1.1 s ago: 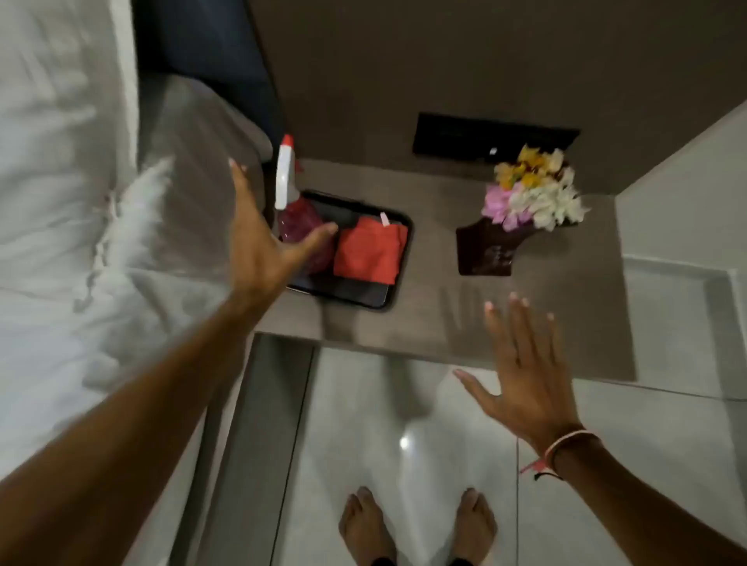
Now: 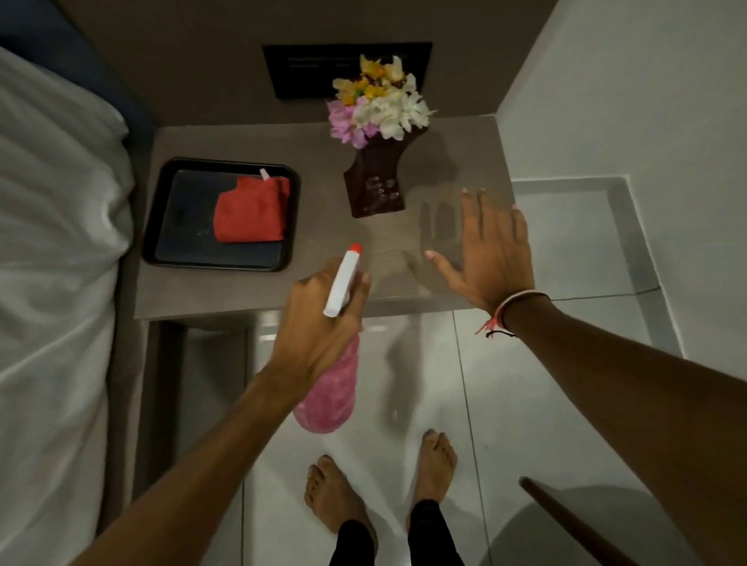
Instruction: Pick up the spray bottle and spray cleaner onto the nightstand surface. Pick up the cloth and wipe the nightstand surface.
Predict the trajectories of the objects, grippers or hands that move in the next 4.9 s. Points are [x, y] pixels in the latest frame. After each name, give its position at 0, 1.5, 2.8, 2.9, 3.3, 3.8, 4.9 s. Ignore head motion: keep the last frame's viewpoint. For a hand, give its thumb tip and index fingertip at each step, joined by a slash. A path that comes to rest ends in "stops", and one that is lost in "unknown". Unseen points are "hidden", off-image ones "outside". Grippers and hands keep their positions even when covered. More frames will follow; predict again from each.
pink spray bottle: [331, 364] [220, 263] [131, 188] stops
red cloth: [251, 211] [251, 211] [241, 202] [237, 198] [292, 222] [454, 215] [421, 178]
left hand: [367, 272]/[361, 265] [206, 156]/[216, 173] [171, 253]/[81, 192] [173, 262]/[84, 202] [261, 316]/[215, 249] [396, 115]/[365, 40] [423, 120]/[431, 86]
right hand: [433, 250]/[471, 192] [386, 268]/[422, 204] [264, 233]/[251, 198] [253, 216]/[245, 191] [312, 234]/[325, 205] [444, 233]/[469, 213] [409, 205]/[425, 190]

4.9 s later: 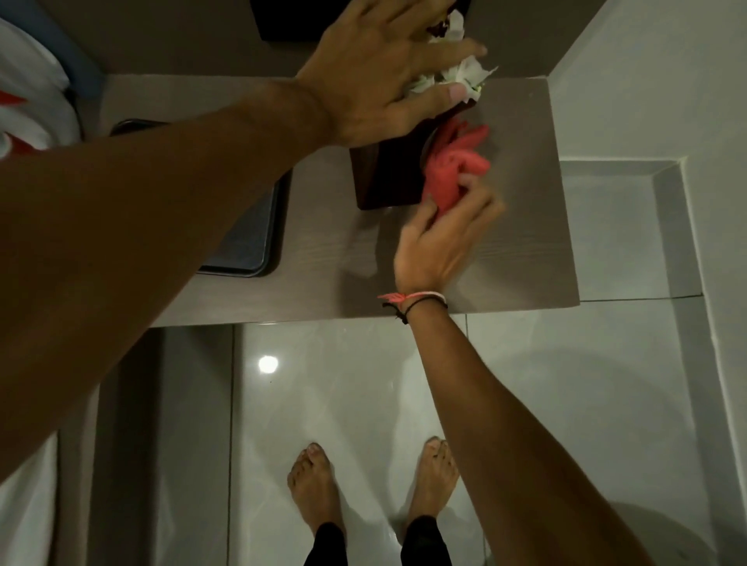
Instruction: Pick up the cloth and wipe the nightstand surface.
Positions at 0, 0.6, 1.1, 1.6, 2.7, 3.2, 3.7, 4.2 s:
red cloth: [452, 166] [422, 191] [425, 187] [397, 208] [347, 199] [408, 216] [468, 260] [186, 252]
left hand: [473, 86]/[485, 31] [450, 92]/[452, 43] [461, 87]/[479, 25] [463, 90]/[485, 21] [454, 66]/[466, 9] [473, 132]/[487, 60] [480, 87]/outside [255, 224]/[266, 224]
right hand: [434, 202]/[456, 183] [407, 224]/[397, 193] [425, 228]/[433, 193] [365, 247]/[360, 206] [330, 247]/[319, 223] [422, 229]/[427, 207] [477, 238]/[470, 219] [305, 208]/[299, 206]

